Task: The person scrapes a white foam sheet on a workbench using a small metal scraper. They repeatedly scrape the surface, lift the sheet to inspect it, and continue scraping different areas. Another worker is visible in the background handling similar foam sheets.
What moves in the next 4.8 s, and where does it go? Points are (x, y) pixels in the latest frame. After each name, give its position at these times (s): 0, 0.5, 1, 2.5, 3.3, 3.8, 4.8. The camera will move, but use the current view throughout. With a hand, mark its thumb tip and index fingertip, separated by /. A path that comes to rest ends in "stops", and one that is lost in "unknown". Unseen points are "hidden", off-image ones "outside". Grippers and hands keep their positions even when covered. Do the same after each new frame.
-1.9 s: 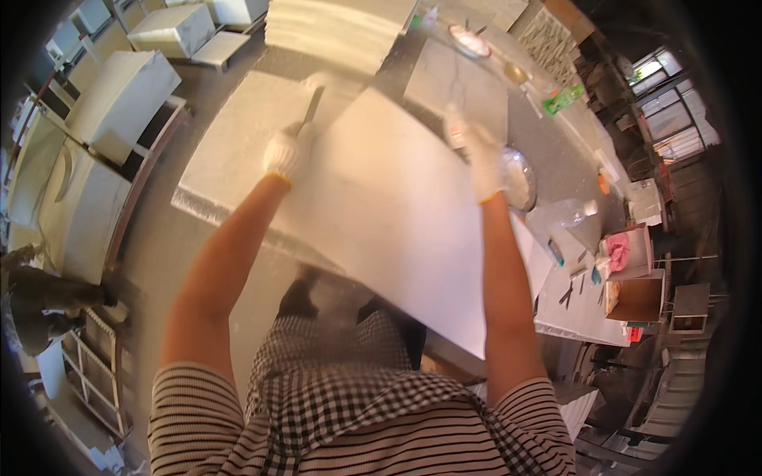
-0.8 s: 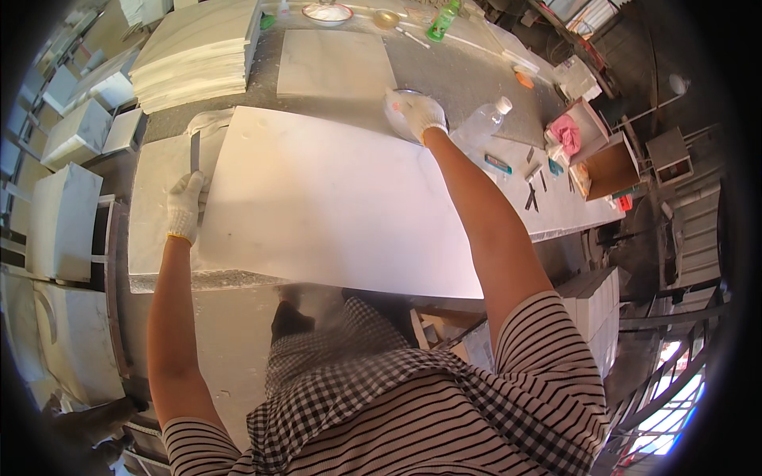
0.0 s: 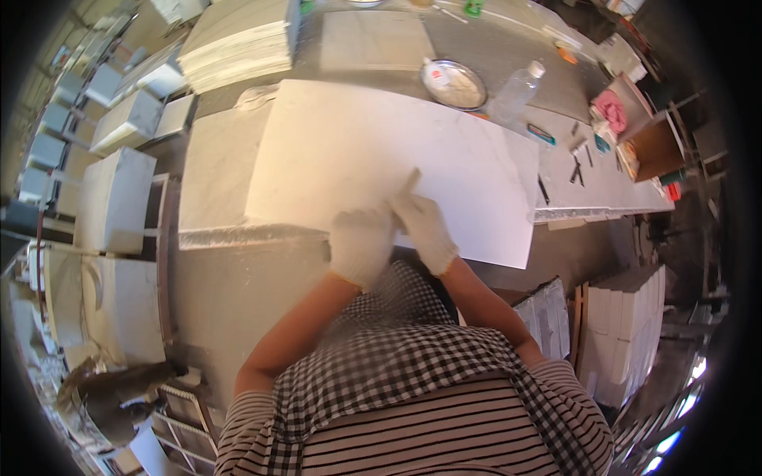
small metal scraper blade: (410, 183) (515, 216) (504, 211) (508, 219) (449, 181) (450, 130) (430, 87)
left hand: (381, 224)/(376, 220) (265, 157)/(250, 156) (279, 149)/(269, 148) (280, 145)/(268, 154) (272, 132)/(261, 147) stops
right hand: (396, 199)/(388, 208) (501, 233)/(501, 226) (493, 225)/(500, 216) (497, 228)/(505, 226) (457, 201)/(458, 195) (455, 150)/(457, 144) (441, 116)/(440, 112)

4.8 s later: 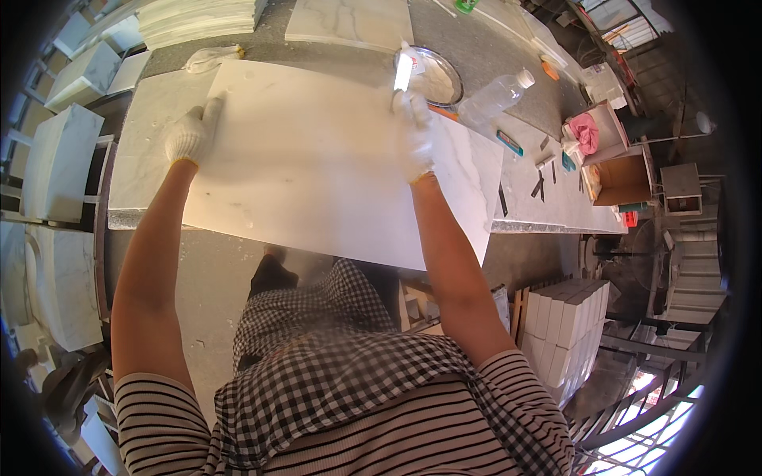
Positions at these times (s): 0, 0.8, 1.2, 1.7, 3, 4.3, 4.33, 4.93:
small metal scraper blade: (402, 74) (321, 210) (313, 214) (410, 166) (400, 125) (404, 140) (404, 140) (402, 152)
right hand: (408, 107)/(407, 102) (336, 230)/(335, 216) (330, 234)/(328, 223) (408, 172)/(409, 162) (409, 141)/(402, 121) (405, 160)/(404, 136) (404, 161)/(404, 136) (407, 170)/(406, 148)

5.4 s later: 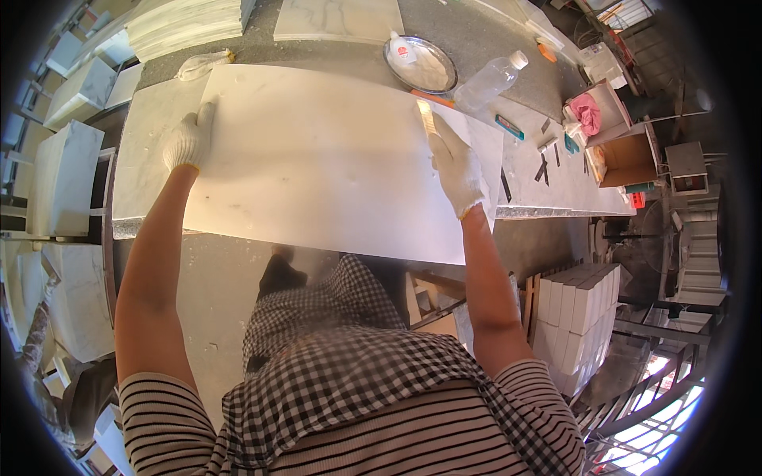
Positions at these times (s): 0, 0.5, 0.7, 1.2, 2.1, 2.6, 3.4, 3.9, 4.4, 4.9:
small metal scraper blade: (425, 117) (362, 102) (361, 101) (352, 108) (394, 97) (395, 97) (387, 100) (387, 93) (384, 95) (368, 104)
right hand: (433, 144)/(431, 121) (368, 121)/(360, 97) (358, 113)/(358, 96) (364, 123)/(358, 112) (400, 111)/(400, 93) (397, 106)/(397, 92) (390, 112)/(388, 96) (388, 111)/(388, 89) (384, 104)/(381, 89) (375, 124)/(370, 103)

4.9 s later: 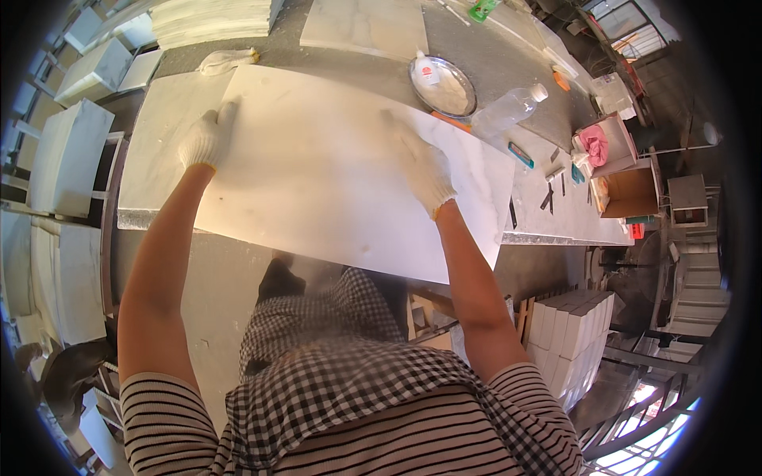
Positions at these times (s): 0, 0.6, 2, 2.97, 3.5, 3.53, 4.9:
small metal scraper blade: (389, 121) (339, 121) (284, 191) (276, 76) (270, 96) (272, 95) (265, 91)
left hand: (232, 104)/(216, 120) (234, 103)/(219, 124) (243, 102)/(229, 110) (237, 104)/(227, 128) stops
right hand: (395, 142)/(391, 120) (350, 132)/(343, 118) (306, 206)/(292, 185) (280, 83)/(285, 79) (270, 103)/(267, 86) (275, 105)/(269, 86) (279, 109)/(270, 96)

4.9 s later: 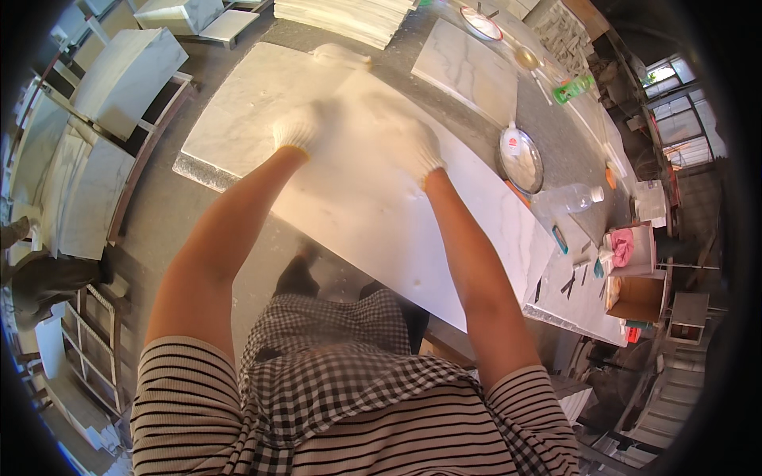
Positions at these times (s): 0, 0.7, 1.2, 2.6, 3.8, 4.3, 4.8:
small metal scraper blade: (373, 104) (339, 206) (333, 212) (328, 226) (454, 219) (483, 300) (513, 303)
left hand: (332, 102)/(318, 115) (338, 102)/(325, 112) (337, 103)/(325, 109) (325, 108)/(320, 97) (336, 98)/(319, 102) (333, 109)/(315, 88) (468, 337)/(487, 303)
right hand: (381, 127)/(375, 109) (362, 226)/(346, 199) (351, 225)/(339, 203) (350, 237)/(343, 227) (441, 254)/(456, 225) (477, 319)/(478, 315) (498, 323)/(499, 318)

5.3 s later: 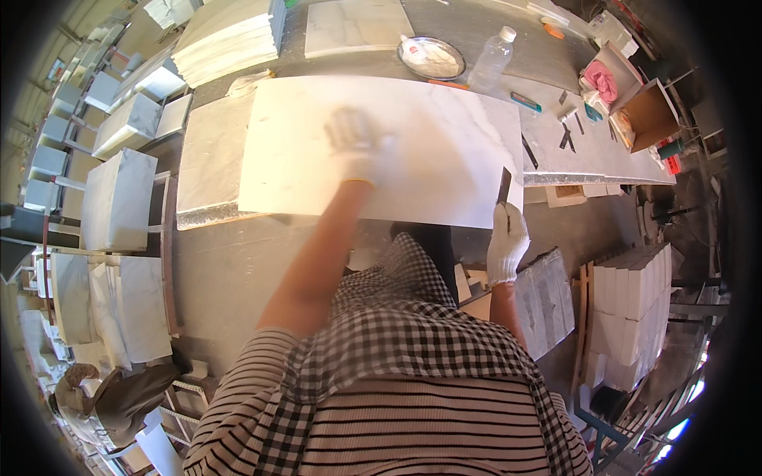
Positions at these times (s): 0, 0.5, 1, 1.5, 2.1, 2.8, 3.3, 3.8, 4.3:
small metal scraper blade: (504, 186) (461, 173) (489, 187) (460, 168) (456, 168) (271, 230) (284, 240) (338, 242) (356, 237)
left hand: (387, 136)/(351, 109) (291, 161)/(252, 151) (340, 163)/(313, 139) (365, 145)/(336, 117) (278, 146)/(246, 148) (208, 218)/(228, 210) (216, 234)/(218, 227) (320, 184)/(290, 165) (280, 115)/(253, 106)
right hand: (500, 209)/(501, 205) (463, 198)/(465, 192) (486, 210)/(487, 205) (461, 191)/(461, 186) (454, 194)/(454, 189) (289, 240)/(294, 242) (295, 252)/(303, 253) (348, 257)/(353, 258) (371, 253)/(375, 253)

